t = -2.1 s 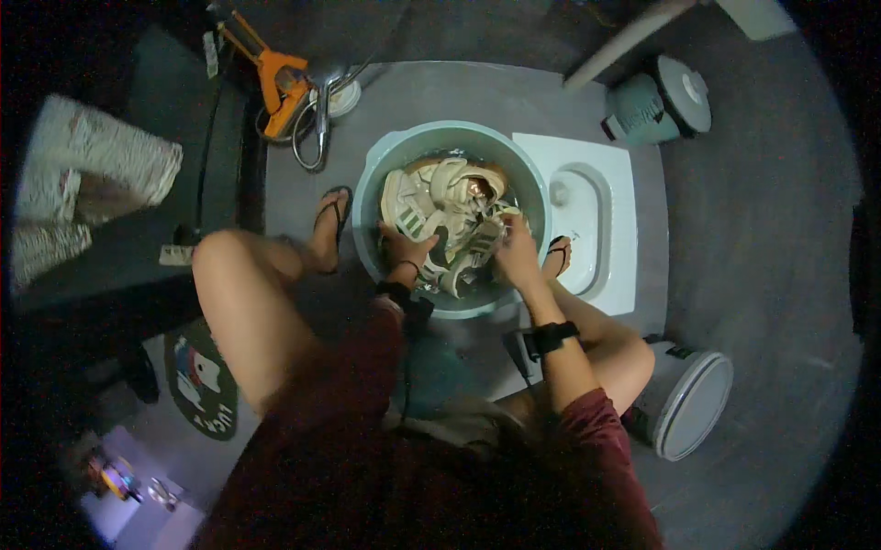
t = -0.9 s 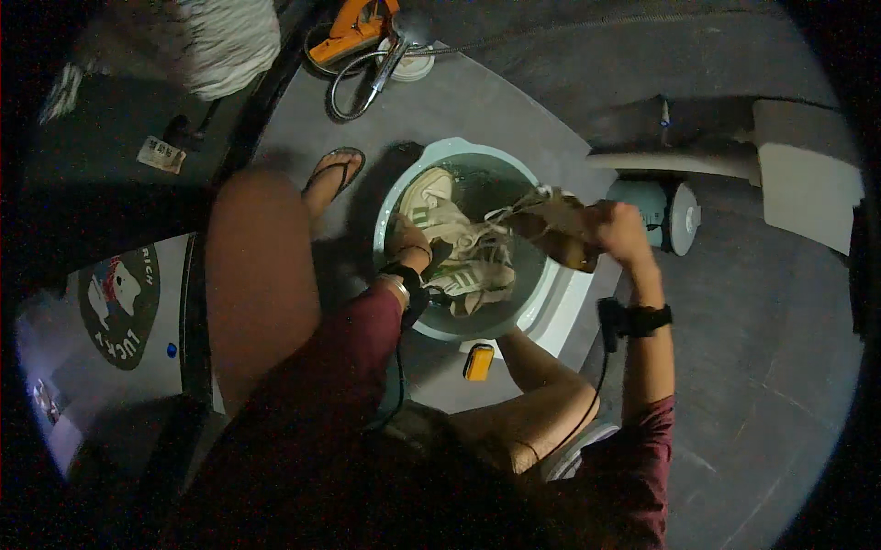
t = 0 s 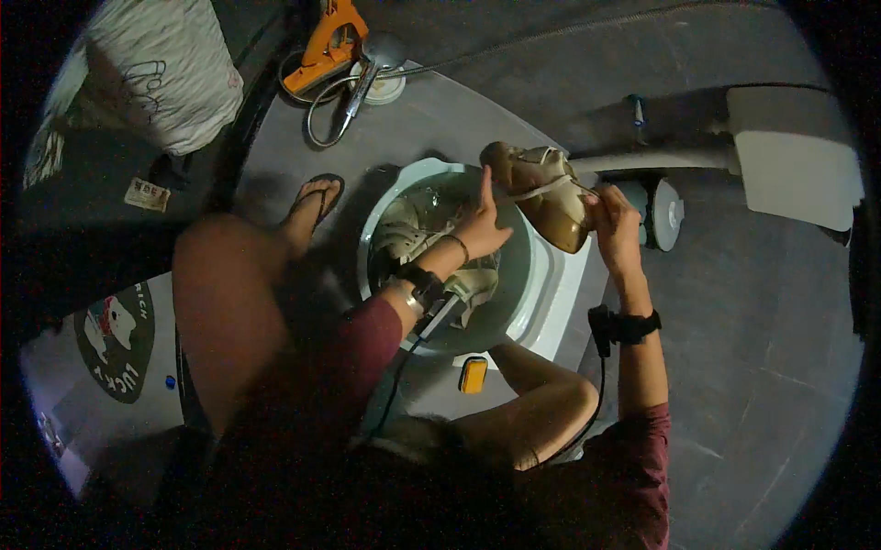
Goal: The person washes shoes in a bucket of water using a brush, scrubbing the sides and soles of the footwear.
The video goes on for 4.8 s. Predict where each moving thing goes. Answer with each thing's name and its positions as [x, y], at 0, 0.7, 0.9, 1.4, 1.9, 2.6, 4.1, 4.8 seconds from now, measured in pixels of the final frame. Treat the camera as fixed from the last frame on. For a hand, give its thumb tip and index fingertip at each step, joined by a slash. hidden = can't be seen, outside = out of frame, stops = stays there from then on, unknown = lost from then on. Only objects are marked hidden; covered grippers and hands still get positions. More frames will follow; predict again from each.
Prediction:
white sneaker with green stripes: [399, 234] [399, 235] [399, 235] [411, 250] stops
green-striped sneaker with red sole patch: [471, 289] [471, 289] [471, 289] [469, 291] hidden hidden [451, 293] [451, 293]
cream shoe with brown sole: [540, 192] [488, 139] stops
cream shoe with brown sole: [430, 254] [430, 254] [449, 239] [458, 233] [528, 270] [547, 291] [519, 205] [483, 130]
white shoelace: hidden hidden hidden hidden hidden [500, 294] [575, 260] [494, 204]
left hand: [506, 220]/[486, 169] [410, 260]/[400, 256] [408, 269]/[397, 263] [433, 296]/[431, 289] [494, 262]/[504, 254] [475, 275]/[479, 271] [565, 298]/[551, 295] [478, 240]/[476, 239]
right hand: [589, 192]/[592, 195] [559, 167]/[555, 155] [490, 217]/[486, 206] [490, 227]/[491, 221] [546, 284]/[554, 273] [591, 289]/[601, 259] [576, 220]/[573, 220] [512, 157]/[497, 153]

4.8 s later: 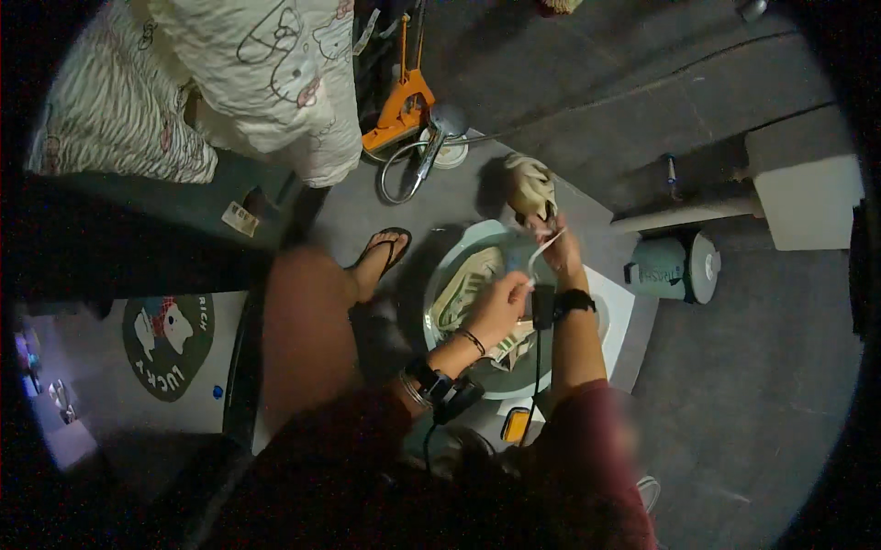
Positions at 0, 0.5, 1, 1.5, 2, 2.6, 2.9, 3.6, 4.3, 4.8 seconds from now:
white sneaker with green stripes: [468, 286] [468, 286] [455, 273] [446, 290] [466, 299] [492, 240] [456, 274] [438, 314] [444, 305] [445, 306]
cream shoe with brown sole: [530, 190] [499, 181] stops
white and blue scrub brush: [515, 258] [515, 258] [515, 258] [515, 258] [515, 258] [515, 258] [515, 258] [472, 274] [552, 330] [442, 346]
white shoelace: [540, 253] [559, 288] [576, 320] hidden hidden hidden hidden hidden hidden hidden
left hand: [526, 284]/[524, 284] [551, 342]/[556, 338] [436, 283]/[424, 272] [449, 272]/[429, 279] [475, 291]/[466, 304] [465, 271]/[504, 236] [465, 278]/[453, 239] [424, 302]/[420, 307] [428, 287]/[434, 258] [421, 284]/[421, 265]
right hand: [556, 213]/[543, 210] [532, 347]/[529, 341] [583, 334]/[582, 319] [613, 363]/[613, 353] [644, 372]/[648, 359] [604, 456]/[608, 450] [669, 335]/[668, 320] [472, 270]/[474, 264] [553, 318]/[536, 317] [445, 318]/[450, 314]

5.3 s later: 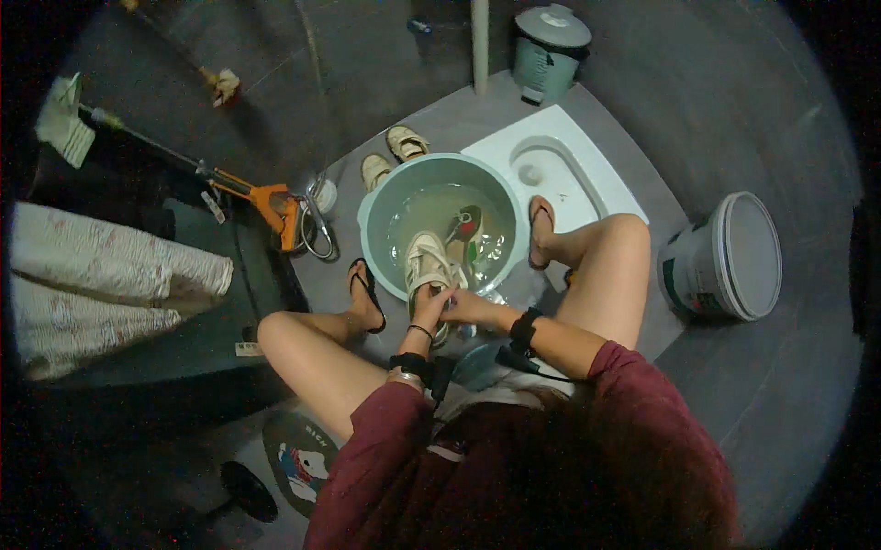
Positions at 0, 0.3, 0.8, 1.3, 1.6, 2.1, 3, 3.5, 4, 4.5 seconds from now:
white sneaker with green stripes: [429, 275] [432, 276] [423, 279] [414, 279] [408, 279] [418, 281] [425, 281] [424, 277] [432, 268] [435, 264]
white and blue scrub brush: [452, 305] [485, 253] [652, 212] [581, 291] [571, 290] [556, 289] [548, 289] [578, 270] [615, 247] [541, 214]
dish with yellow soap: [570, 278] [570, 278] [570, 278] [577, 287] [561, 276] [559, 280] [535, 297] [554, 292] stops
left hand: [450, 284]/[443, 274] [448, 277]/[443, 269] [435, 295]/[428, 281] [424, 302]/[416, 289] [416, 303]/[412, 293] [425, 304]/[420, 294] [427, 292]/[422, 288] [408, 280]/[414, 276] [422, 279]/[427, 270] [436, 271]/[443, 260]
right hand: [439, 310]/[446, 304] [479, 241]/[486, 226] [646, 218]/[651, 219] [571, 292]/[582, 298] [568, 293]/[577, 296] [555, 296]/[564, 294] [554, 297]/[559, 295] [540, 301]/[545, 294] [615, 241]/[607, 239] [556, 193]/[531, 207]

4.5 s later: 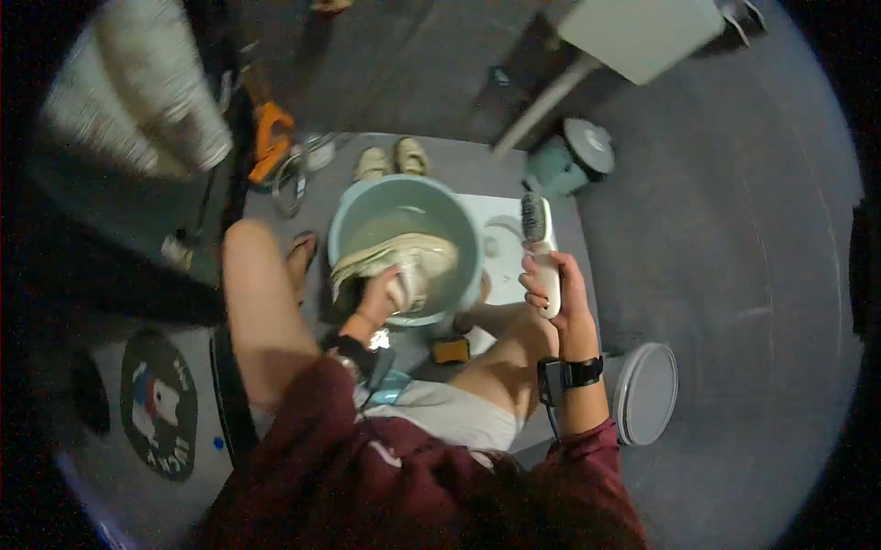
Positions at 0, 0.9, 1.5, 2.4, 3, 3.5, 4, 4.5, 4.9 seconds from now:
white sneaker with green stripes: [395, 264] [379, 266] [383, 260] [378, 274] [377, 295] [380, 293] [382, 293] [381, 289] [384, 286]
white and blue scrub brush: [541, 253] [445, 271] [452, 259] [431, 277] [371, 298] [384, 300] [401, 299] [401, 300] [378, 286]
left hand: [395, 270]/[402, 266] [368, 251]/[402, 247] [375, 246]/[400, 241] [364, 254]/[392, 252] [337, 271]/[368, 271] [324, 278]/[360, 271] [330, 282]/[361, 280] [336, 281]/[369, 285] [336, 283]/[362, 281]
right hand: [555, 246]/[530, 248] [434, 288]/[445, 261] [443, 276]/[459, 251] [416, 302]/[422, 266] [389, 321]/[381, 286] [394, 319]/[376, 292] [410, 320]/[393, 291] [402, 316]/[397, 287] [384, 310]/[370, 278]

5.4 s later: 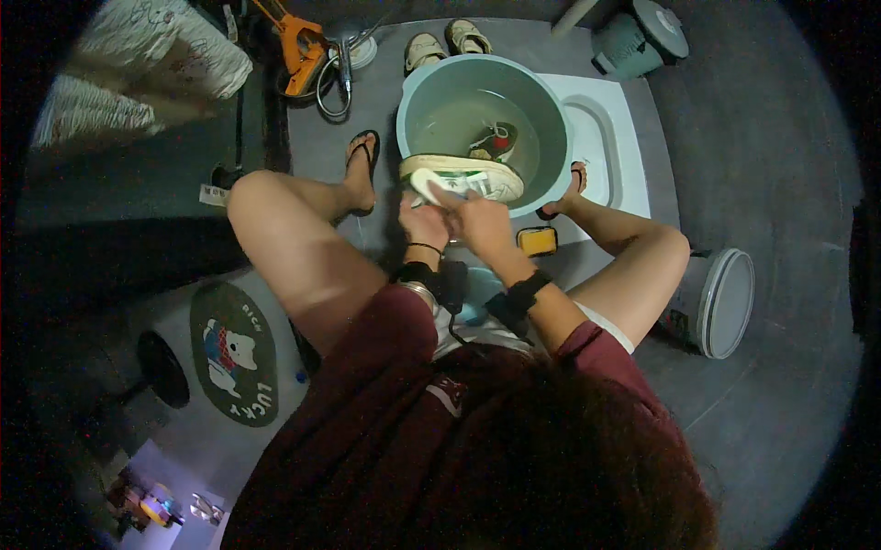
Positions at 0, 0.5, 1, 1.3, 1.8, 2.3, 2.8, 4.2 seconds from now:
white sneaker with green stripes: [463, 181] [450, 184] [464, 170] [449, 156] [466, 147] [472, 155] [476, 146] [483, 153]
white and blue scrub brush: [438, 191] [465, 199] [550, 176] [504, 167] [481, 180] [534, 148] [470, 188] [501, 171]
left hand: [402, 181]/[432, 170] [430, 168]/[446, 167] [438, 157]/[460, 149] [422, 152]/[452, 136] [430, 148]/[470, 134] [440, 149]/[476, 133] [439, 149]/[468, 129] [437, 142]/[491, 132]
right hand: [457, 213]/[441, 180] [470, 226]/[468, 185] [538, 196]/[552, 160] [514, 192]/[514, 151] [504, 206]/[491, 166] [528, 188]/[520, 143] [497, 209]/[480, 167] [520, 197]/[504, 154]

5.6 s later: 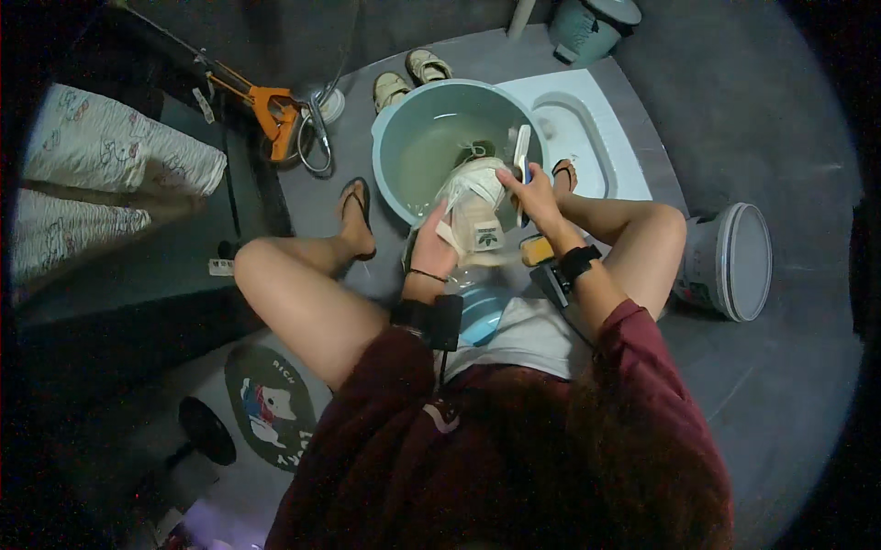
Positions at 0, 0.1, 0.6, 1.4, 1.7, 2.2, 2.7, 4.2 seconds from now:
white sneaker with green stripes: [465, 209] [458, 216] stops
white and blue scrub brush: [523, 168] [514, 174] [500, 168] [504, 203] [467, 184] [502, 207] [494, 210] [514, 189]
left hand: [448, 205]/[458, 193] [452, 215]/[457, 202] [438, 206]/[453, 195] [463, 221]/[468, 209] [458, 222]/[466, 205] [452, 216]/[461, 201] [449, 218]/[457, 204] [446, 214]/[451, 204]
right hand: [501, 171]/[515, 169] [492, 178]/[508, 175] [479, 172]/[492, 173] [504, 211]/[520, 204] [470, 192]/[487, 183] [501, 213]/[518, 206] [495, 219]/[511, 210] [511, 192]/[529, 190]

